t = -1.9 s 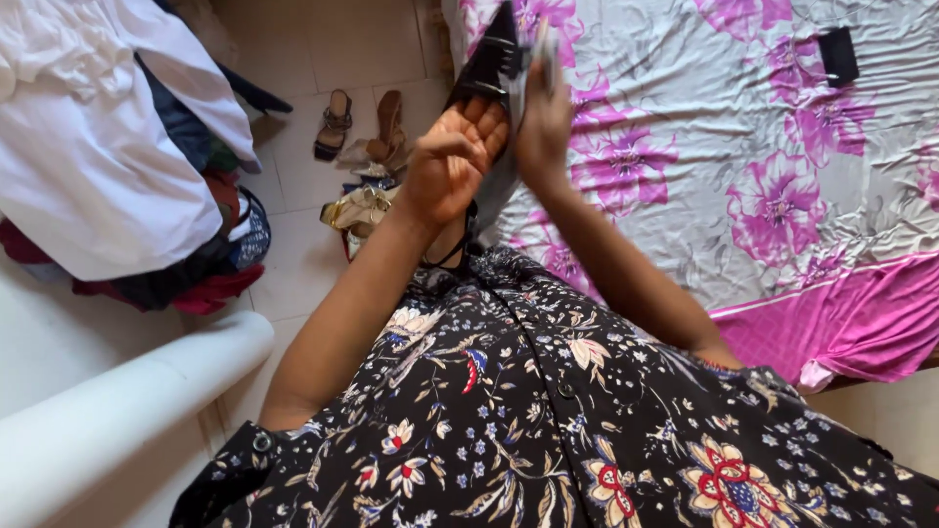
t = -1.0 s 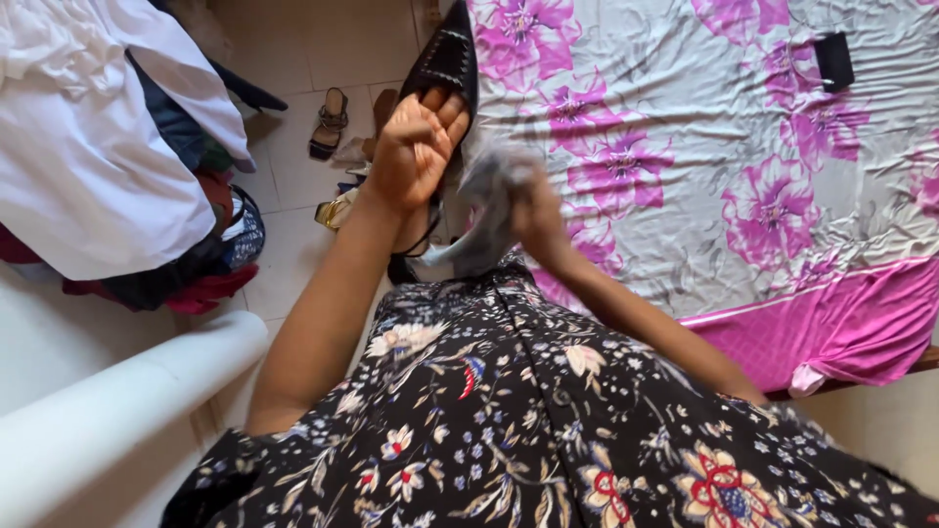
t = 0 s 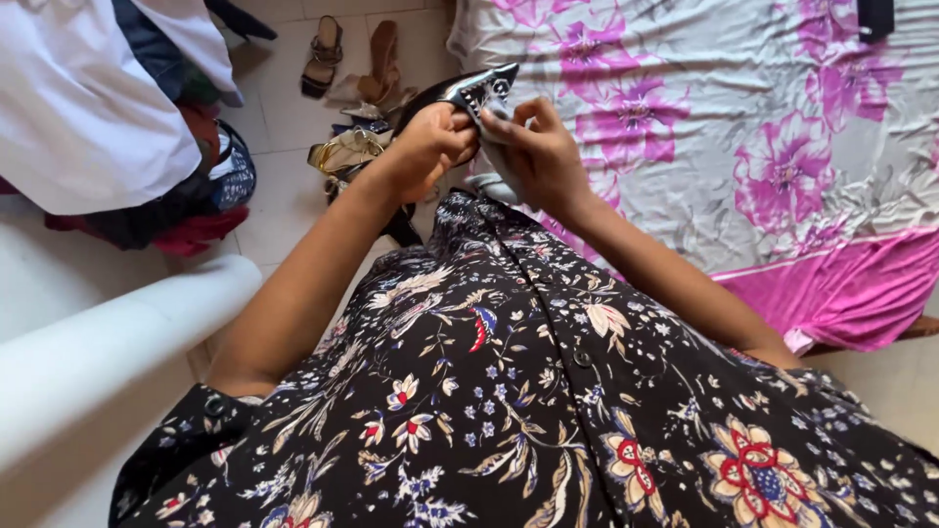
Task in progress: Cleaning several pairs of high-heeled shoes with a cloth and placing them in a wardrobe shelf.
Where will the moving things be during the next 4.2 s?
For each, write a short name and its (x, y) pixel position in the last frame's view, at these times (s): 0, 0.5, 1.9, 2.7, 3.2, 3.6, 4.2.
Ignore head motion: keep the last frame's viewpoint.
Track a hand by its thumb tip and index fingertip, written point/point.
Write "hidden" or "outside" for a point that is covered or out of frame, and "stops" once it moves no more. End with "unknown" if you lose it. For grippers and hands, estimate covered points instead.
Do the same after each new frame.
black pointed high-heeled shoe with ankle strap: (448, 106) (444, 116) (476, 124) (526, 60) (459, 117) (467, 104) (438, 69)
grey cleaning cloth: (494, 147) (513, 137) (524, 104) (512, 74) (599, 133) (579, 179) (610, 134)
left hand: (469, 147)/(489, 118) (461, 159)/(477, 135) (478, 198)/(526, 134) (517, 185)/(521, 126) (401, 181)/(437, 144) (420, 140)/(437, 106) outside
right hand: (488, 140)/(481, 113) (518, 115)/(521, 109) (555, 74)/(547, 72) (518, 102)/(521, 106) (623, 70)/(620, 62) (557, 145)/(546, 154) (638, 91)/(607, 75)

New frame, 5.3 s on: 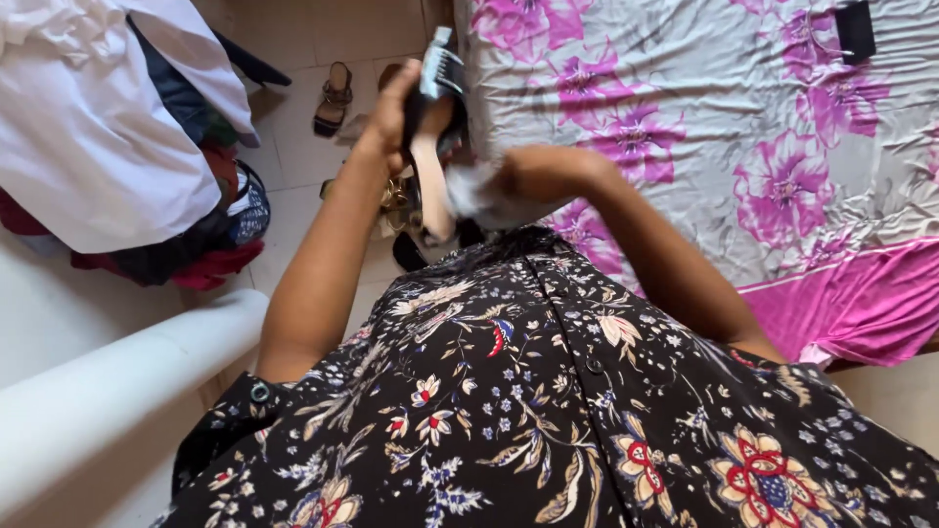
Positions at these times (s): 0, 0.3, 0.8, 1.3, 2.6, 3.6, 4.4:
black pointed high-heeled shoe with ankle strap: (430, 139) (409, 126) (443, 140) (424, 140) (403, 134) (438, 157) (411, 105)
grey cleaning cloth: (484, 195) (500, 115) (459, 108) (433, 107) (418, 99) (444, 131) (419, 155)
left hand: (418, 62)/(443, 93) (364, 52)/(436, 86) (413, 62)/(455, 88) (390, 74)/(419, 103) (354, 76)/(414, 81) (410, 100)/(434, 122) (361, 43)/(408, 53)
right hand: (499, 202)/(477, 191) (511, 108)/(497, 79) (473, 135)/(436, 103) (452, 132)/(419, 115) (413, 117)/(430, 69) (449, 152)/(452, 135) (468, 203)/(423, 155)

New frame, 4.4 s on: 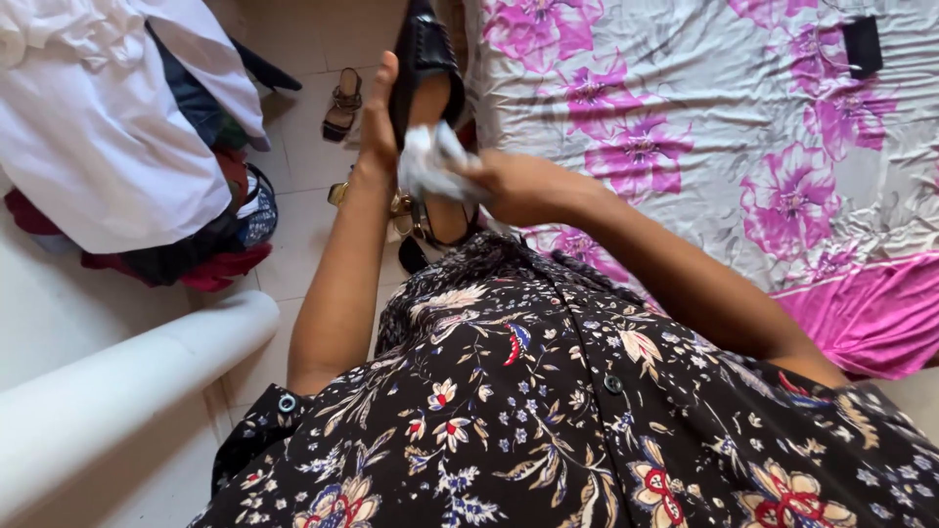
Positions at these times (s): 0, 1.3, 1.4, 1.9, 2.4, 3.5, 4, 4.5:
black pointed high-heeled shoe with ankle strap: (430, 114) (442, 127) (441, 123) (472, 131) (450, 122) (441, 104) (416, 90) (454, 87)
grey cleaning cloth: (437, 164) (467, 155) (505, 179) (490, 198) (456, 122) (472, 154) (501, 173) (471, 114)
left hand: (384, 55)/(427, 64) (417, 72)/(423, 97) (415, 70)/(410, 92) (453, 75)/(452, 99) (417, 46)/(452, 83) (409, 91)/(452, 99) (364, 71)/(429, 74) (402, 80)/(476, 98)
right hand: (484, 211)/(441, 164) (463, 145)/(459, 131) (483, 154)/(506, 172) (475, 141)/(482, 121) (462, 143)/(460, 134) (468, 186)/(455, 145) (499, 177)/(474, 158) (472, 164)/(457, 135)

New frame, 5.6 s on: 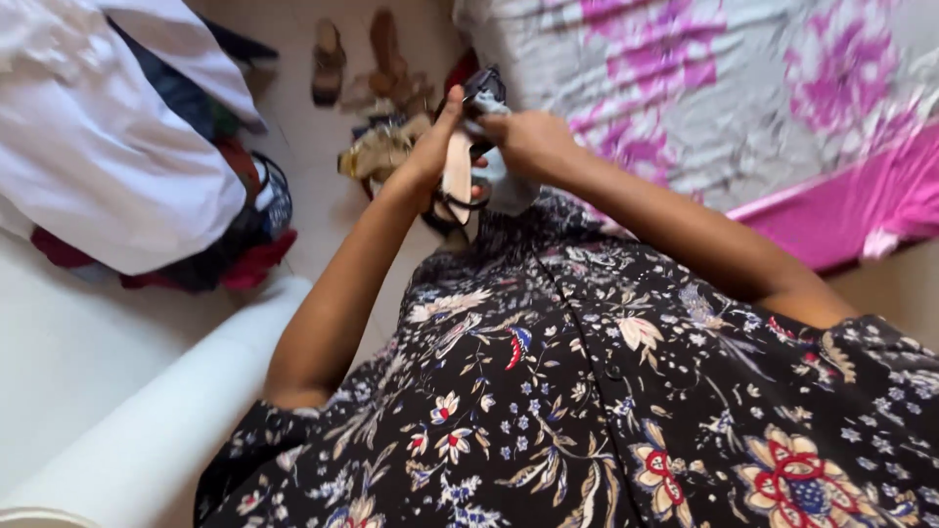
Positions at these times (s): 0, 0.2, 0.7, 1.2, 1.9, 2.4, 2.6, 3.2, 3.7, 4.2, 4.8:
black pointed high-heeled shoe with ankle strap: (464, 144) (456, 168) (474, 173) (532, 173) (606, 146) (552, 184) (569, 193) (555, 160) (658, 106) (741, 26) (618, 167)
grey cleaning cloth: (502, 169) (487, 192) (500, 169) (560, 208) (663, 154) (661, 63) (709, 114) (590, 200) (644, 188) (648, 162) (665, 202)
left hand: (455, 91)/(489, 127) (438, 115)/(482, 155) (460, 127)/(495, 166) (523, 146)/(527, 174) (599, 203)/(583, 181) (557, 232)/(510, 159) (583, 233)/(558, 166) (562, 198)/(550, 159) (567, 185)/(567, 133) (449, 234)/(457, 227) (609, 131)/(661, 92)
right hand: (492, 143)/(473, 123) (485, 178)/(459, 152) (501, 190)/(486, 157) (543, 198)/(552, 186) (623, 197)/(608, 178) (669, 84)/(676, 29) (616, 112)/(602, 56) (597, 133)/(594, 111) (673, 113)/(643, 110) (768, 27)/(733, 14) (645, 184)/(622, 141)

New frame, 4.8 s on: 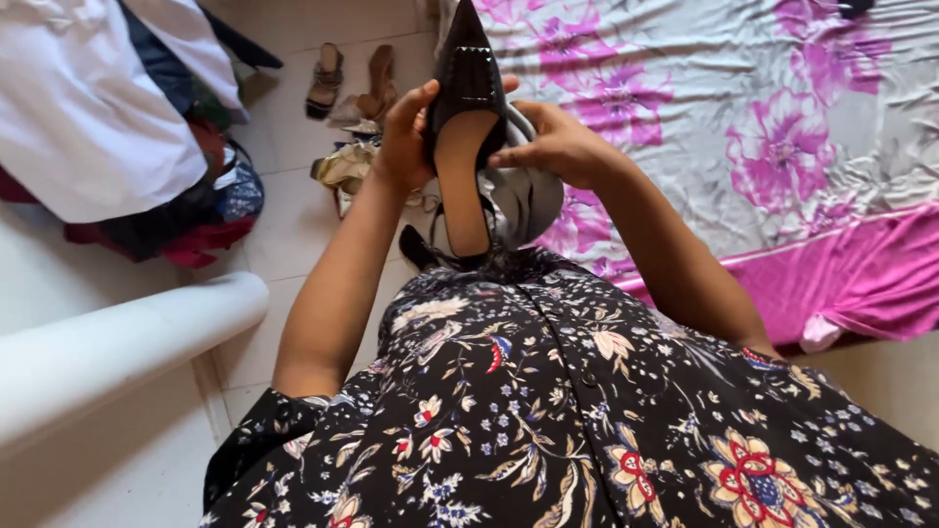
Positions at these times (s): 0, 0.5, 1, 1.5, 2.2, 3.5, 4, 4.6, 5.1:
black pointed high-heeled shoe with ankle strap: (464, 139) (458, 159) (433, 152) (448, 145) (430, 148) (466, 154) (466, 161) (441, 148) (424, 149)
grey cleaning cloth: (521, 191) (457, 114) (433, 110) (451, 142) (436, 123) (485, 133) (465, 137) (454, 145) (416, 153)
left hand: (429, 84)/(494, 69) (408, 85)/(452, 79) (402, 88)/(431, 92) (417, 82)/(453, 105) (401, 93)/(432, 106) (437, 85)/(467, 94) (442, 96)/(467, 113) (402, 87)/(421, 103) (376, 68)/(419, 79)
right hand: (494, 164)/(488, 129) (461, 113)/(489, 9) (455, 152)/(446, 118) (465, 180)/(436, 159) (437, 154)/(437, 145) (496, 126)/(497, 106) (474, 154)/(467, 136) (455, 158)/(452, 142) (461, 173)/(420, 141)

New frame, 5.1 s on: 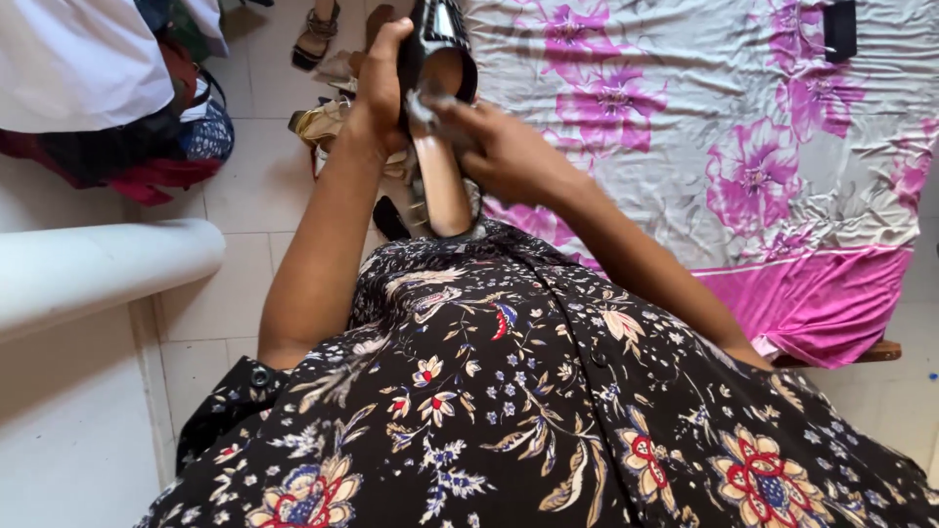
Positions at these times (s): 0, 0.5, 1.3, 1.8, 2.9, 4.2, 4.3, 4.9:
black pointed high-heeled shoe with ankle strap: (437, 117) (441, 144) (385, 96) (391, 90) (450, 72) (476, 100) (477, 97) (449, 134)
grey cleaning cloth: (433, 117) (450, 141) (449, 215) (491, 183) (458, 127) (468, 87) (461, 97) (565, 60)
left hand: (404, 23)/(445, 44) (418, 66)/(448, 85) (344, 2)/(406, 33) (338, 28)/(402, 44) (401, 35)/(454, 64) (470, 150)/(408, 73) (459, 145)/(398, 75) (430, 178)/(438, 144)
right hand: (475, 146)/(439, 106) (463, 160)/(446, 117) (470, 224)/(419, 203) (517, 174)/(486, 142) (465, 150)/(459, 124) (483, 97)/(474, 81) (461, 117)/(453, 102) (588, 49)/(584, 15)

